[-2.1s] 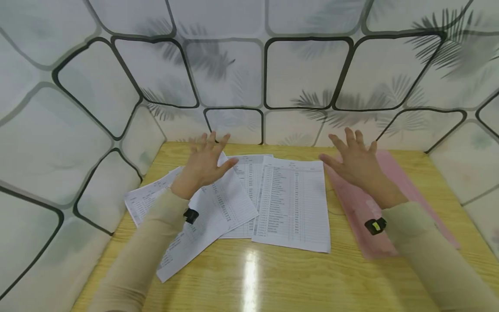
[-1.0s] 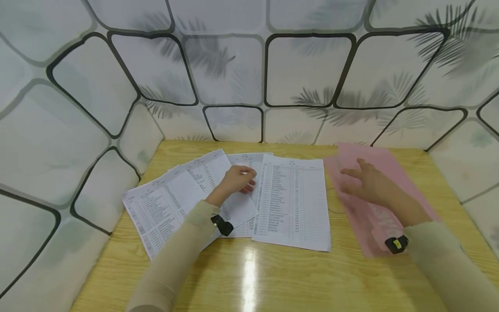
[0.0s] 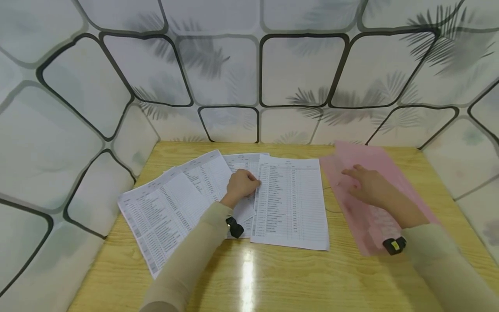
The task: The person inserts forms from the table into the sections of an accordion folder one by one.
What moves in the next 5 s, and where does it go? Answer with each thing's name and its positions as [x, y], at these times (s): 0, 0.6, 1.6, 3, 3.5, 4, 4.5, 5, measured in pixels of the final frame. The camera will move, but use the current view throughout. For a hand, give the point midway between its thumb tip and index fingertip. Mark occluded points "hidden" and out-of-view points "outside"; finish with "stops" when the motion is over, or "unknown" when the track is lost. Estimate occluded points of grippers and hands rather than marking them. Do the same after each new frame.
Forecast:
white printed form: [290, 201] [292, 195] [295, 191] [315, 176] [319, 180] [330, 179] [341, 184] [344, 184]
left hand: [257, 183] [257, 182] [266, 168] [281, 157] [286, 160] [299, 160] [306, 163] [310, 162]
right hand: [347, 179] [358, 169] [360, 162] stops

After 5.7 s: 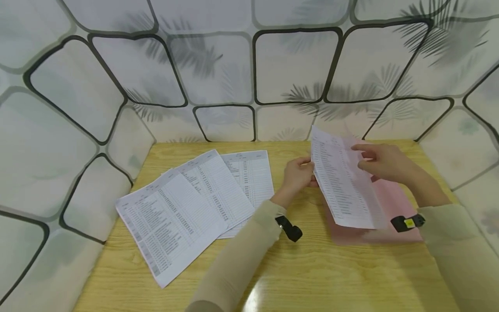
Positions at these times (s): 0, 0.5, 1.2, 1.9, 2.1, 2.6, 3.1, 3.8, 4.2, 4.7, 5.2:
white printed form: [346, 180] [350, 181] [356, 183] stops
left hand: [313, 160] [324, 163] [336, 167] [338, 168] [338, 171] [338, 168] [335, 164] [284, 162] [254, 163] [205, 166] [165, 182]

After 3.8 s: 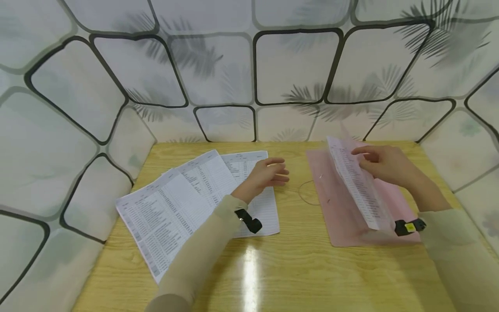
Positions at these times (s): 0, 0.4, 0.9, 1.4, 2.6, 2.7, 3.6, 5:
left hand: [284, 163] [254, 163] [205, 167] [165, 182] [115, 219] [118, 219] [132, 221] [137, 207]

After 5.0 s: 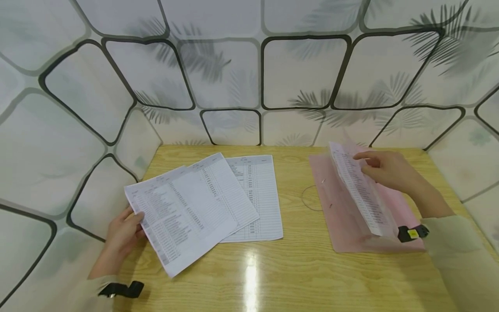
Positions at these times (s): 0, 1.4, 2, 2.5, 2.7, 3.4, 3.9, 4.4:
white printed form: [179, 218] [233, 201] [268, 198] [292, 192] [296, 192] [312, 190] [318, 189] [326, 192]
left hand: [142, 208] [198, 182] [234, 175] [257, 169] [262, 169] [275, 164] [282, 163] [294, 166]

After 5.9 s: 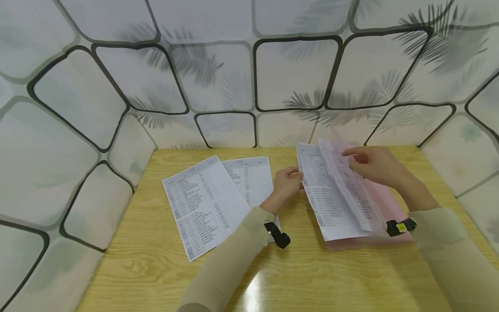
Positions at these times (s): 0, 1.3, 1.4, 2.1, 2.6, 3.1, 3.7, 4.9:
left hand: [302, 170] [320, 174] [320, 174] [324, 174] [324, 174] [312, 176] [268, 171] [173, 189]

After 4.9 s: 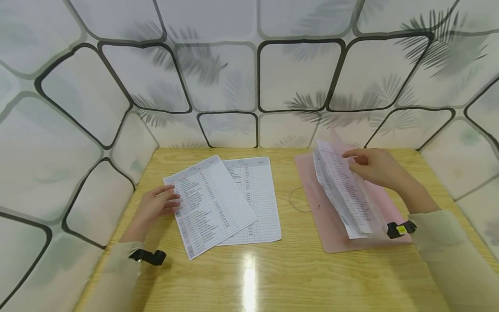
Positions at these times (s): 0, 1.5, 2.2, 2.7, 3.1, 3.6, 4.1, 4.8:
white printed form: [208, 205] [209, 204] [200, 204] [201, 203] [205, 200] [219, 200] [234, 201] [259, 204]
left hand: [174, 187] [172, 201] [166, 197] [169, 196] [173, 193] [186, 191] [202, 190] [225, 187]

